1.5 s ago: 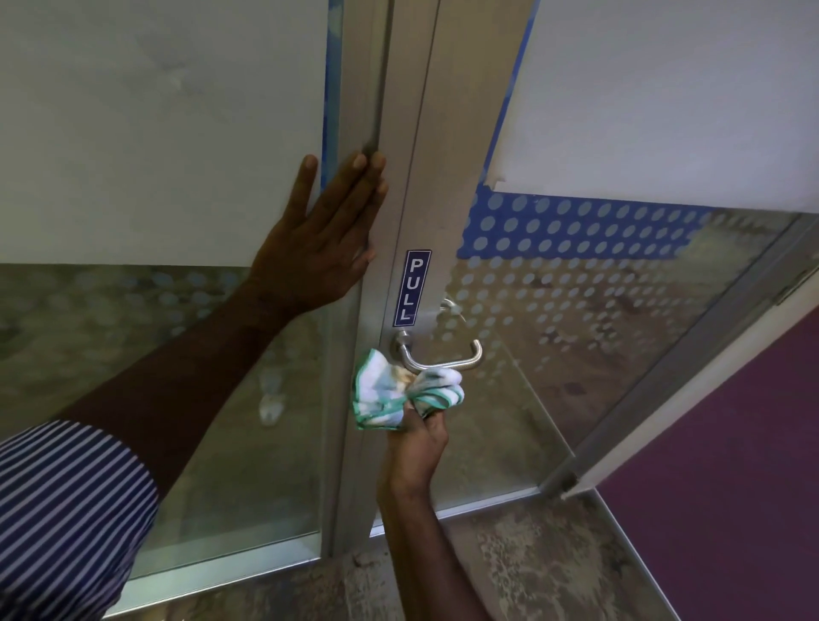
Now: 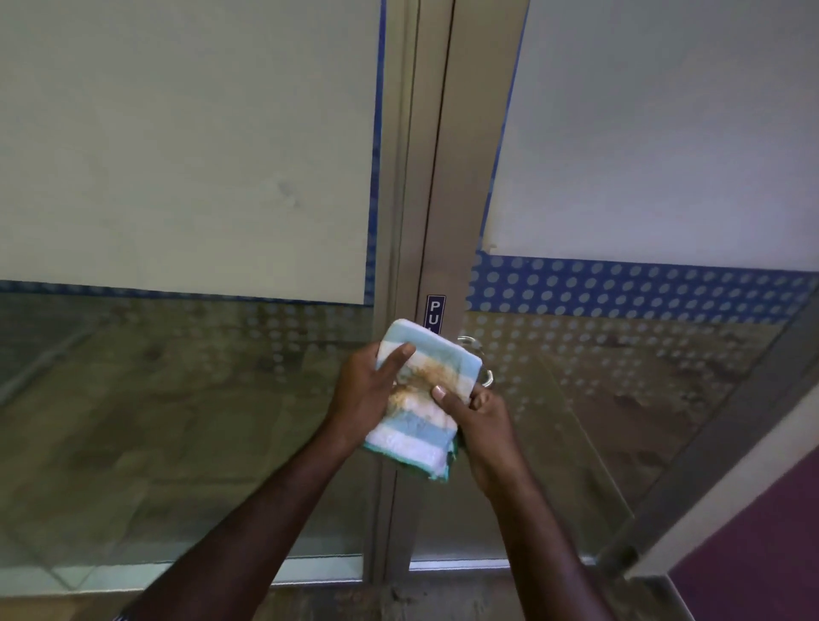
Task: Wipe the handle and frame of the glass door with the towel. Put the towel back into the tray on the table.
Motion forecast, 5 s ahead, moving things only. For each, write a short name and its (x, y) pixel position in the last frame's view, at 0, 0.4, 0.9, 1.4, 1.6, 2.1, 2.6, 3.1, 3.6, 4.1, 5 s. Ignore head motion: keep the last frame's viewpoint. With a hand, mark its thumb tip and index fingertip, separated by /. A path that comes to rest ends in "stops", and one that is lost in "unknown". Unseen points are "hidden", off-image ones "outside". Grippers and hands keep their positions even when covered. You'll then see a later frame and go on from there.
green and white striped towel: (422, 398) (378, 404) (182, 535) outside hidden hidden hidden hidden hidden hidden hidden
left hand: (408, 346)/(410, 361) (367, 385)/(365, 379) (138, 586)/(127, 519) unknown
right hand: (435, 394)/(431, 384) (402, 404)/(399, 384) (226, 537)/(205, 511) unknown

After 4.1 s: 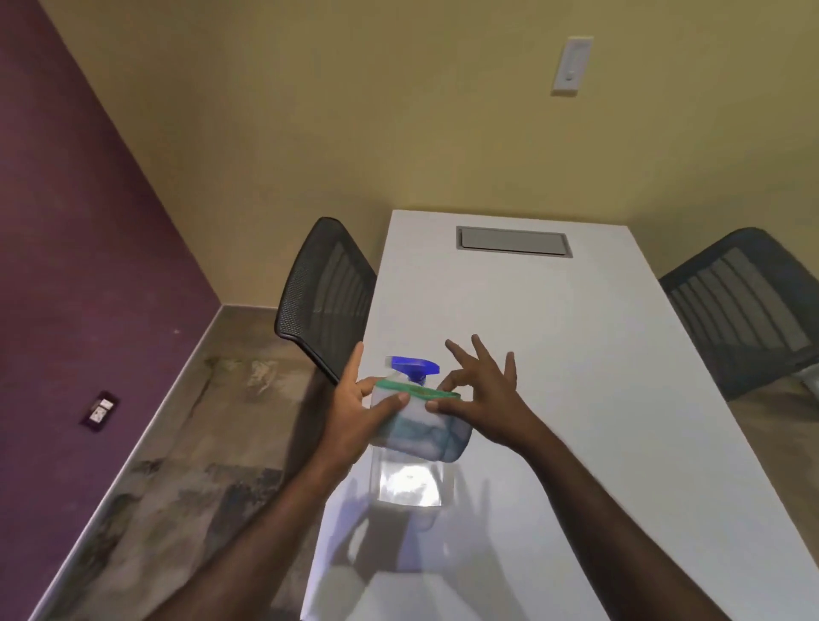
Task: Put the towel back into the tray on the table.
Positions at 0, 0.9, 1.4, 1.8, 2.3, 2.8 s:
green and white striped towel: (420, 421) (405, 463) (409, 481) (407, 478) stops
left hand: (402, 397)/(362, 346) (402, 429)/(375, 395) (411, 458)/(403, 427) (415, 458)/(402, 427) (409, 455)/(401, 432) (387, 432)/(369, 399)
right hand: (425, 403)/(437, 400) (414, 437)/(424, 439) (412, 460)/(422, 460) (402, 447)/(421, 422) (421, 450)/(427, 433) (436, 423)/(460, 396)

